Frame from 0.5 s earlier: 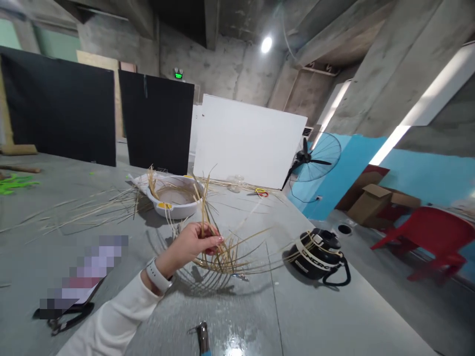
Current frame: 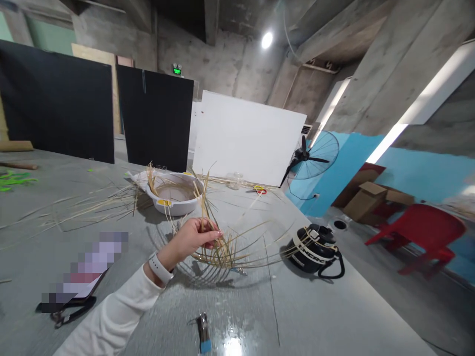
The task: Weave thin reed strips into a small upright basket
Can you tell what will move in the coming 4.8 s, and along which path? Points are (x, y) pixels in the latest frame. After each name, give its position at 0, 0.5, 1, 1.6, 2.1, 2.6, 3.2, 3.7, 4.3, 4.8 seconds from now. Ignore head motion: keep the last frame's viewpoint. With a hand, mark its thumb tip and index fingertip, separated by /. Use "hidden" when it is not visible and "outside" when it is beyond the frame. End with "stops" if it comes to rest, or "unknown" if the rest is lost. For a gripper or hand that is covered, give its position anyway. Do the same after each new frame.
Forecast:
partly woven reed basket: (215, 254) (213, 252) (219, 257) (218, 256) (219, 261) (217, 260) (225, 258) (227, 259) (218, 255) (223, 255)
left hand: (224, 233)/(218, 236) (225, 236)/(222, 240) (227, 243)/(224, 245) (228, 245)/(224, 247) (229, 246)/(226, 250) (227, 244)/(224, 240) (224, 247)/(224, 247) (226, 240)/(219, 243) (226, 236)/(216, 238) (223, 235)/(219, 239)

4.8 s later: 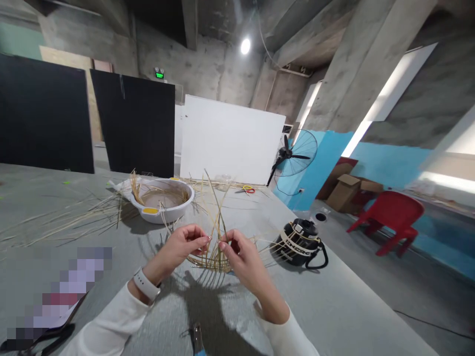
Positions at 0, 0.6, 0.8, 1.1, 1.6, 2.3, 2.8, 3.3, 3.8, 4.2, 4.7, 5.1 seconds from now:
partly woven reed basket: (212, 258) (210, 260) (209, 260) (208, 263) (210, 267) (211, 265) (211, 262) (207, 282) (202, 299) (211, 312) (206, 293) (206, 293)
left hand: (211, 238)/(207, 242) (213, 245)/(211, 249) (212, 245)/(210, 248) (213, 249)/(210, 250) (213, 246)/(211, 259) (211, 241)/(210, 242) (209, 241)/(209, 241) (206, 264)/(208, 262) (202, 277)/(203, 270) (214, 287)/(215, 282) (210, 273)/(209, 272) (212, 277)/(211, 272)
right hand: (222, 243)/(222, 246) (218, 249)/(217, 252) (219, 251)/(217, 253) (215, 258)/(212, 260) (218, 258)/(218, 261) (219, 247)/(223, 253) (219, 244)/(222, 252) (214, 263)/(219, 270) (205, 277)/(214, 283) (217, 282)/(225, 293) (213, 278)/(213, 280) (213, 278)/(216, 283)

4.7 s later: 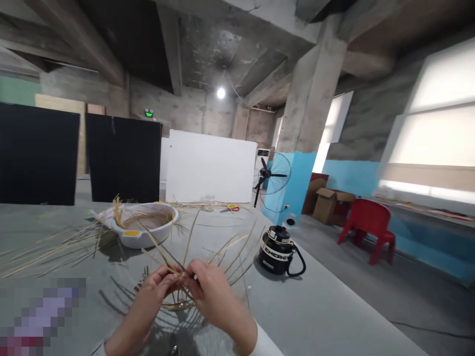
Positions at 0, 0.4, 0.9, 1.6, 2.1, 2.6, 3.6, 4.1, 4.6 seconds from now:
left hand: (183, 272)/(184, 274) (185, 275)/(185, 273) (176, 272)/(176, 271) (169, 274)/(168, 275) (164, 273)/(160, 276) (161, 273)/(157, 278) (180, 273)/(186, 265) (180, 272)/(182, 265) (179, 273)/(182, 271)
right hand: (187, 279)/(187, 281) (187, 280)/(190, 283) (187, 272)/(190, 277) (190, 267)/(191, 273) (189, 268)/(189, 275) (187, 270)/(188, 276) (185, 273)/(188, 279) stops

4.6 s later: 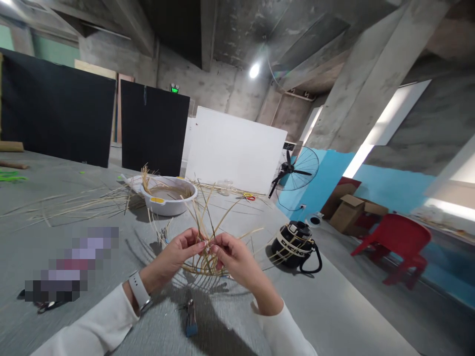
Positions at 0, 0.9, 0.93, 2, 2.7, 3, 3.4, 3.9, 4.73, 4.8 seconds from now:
left hand: (206, 243)/(207, 242) (205, 238)/(204, 244) (206, 237)/(204, 244) (205, 241)/(202, 244) (202, 233)/(200, 238) (206, 237)/(202, 241) (206, 236)/(200, 236) (202, 234)/(199, 240) stops

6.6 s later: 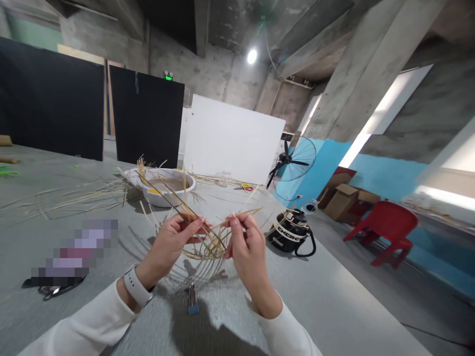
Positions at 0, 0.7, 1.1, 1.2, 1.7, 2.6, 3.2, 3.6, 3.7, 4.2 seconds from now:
partly woven reed basket: (209, 246) (209, 264) (207, 262) (206, 262) (206, 261) (212, 258) (220, 252) stops
left hand: (204, 219)/(204, 221) (212, 230)/(211, 233) (213, 234)/(213, 239) (213, 233)/(213, 238) (211, 232)/(207, 234) (212, 234)/(213, 235) (210, 239)/(212, 242) (204, 265)/(212, 248) (205, 263)/(214, 243) (210, 257)/(211, 247)
right hand: (232, 218)/(228, 227) (238, 231)/(236, 216) (214, 246)/(209, 236) (215, 246)/(209, 236) (216, 246)/(210, 222) (220, 241)/(221, 245) (228, 229)/(228, 234) (229, 230)/(229, 235) stops

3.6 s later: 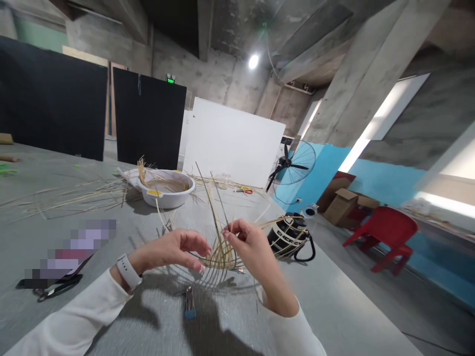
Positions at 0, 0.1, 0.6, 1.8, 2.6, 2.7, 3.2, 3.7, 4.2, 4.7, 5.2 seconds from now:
partly woven reed basket: (219, 256) (219, 255) (218, 255) (209, 264) stops
left hand: (202, 267)/(210, 250) (203, 265)/(213, 244) (208, 259)/(210, 248) (209, 250)/(203, 246) (206, 252)/(200, 246) (203, 254)/(198, 248) (207, 243)/(200, 240) (209, 239)/(203, 243) (211, 246)/(203, 244) (210, 249)/(205, 245) (212, 237)/(213, 243)
right hand: (228, 232)/(228, 237) (228, 231)/(229, 237) (225, 230)/(231, 238) (213, 242)/(216, 248) (213, 241)/(218, 247) (215, 240)/(219, 246) (217, 235)/(219, 241) (217, 232)/(215, 236) (219, 240)/(218, 244) (216, 244)/(214, 247) (215, 244)/(214, 242)

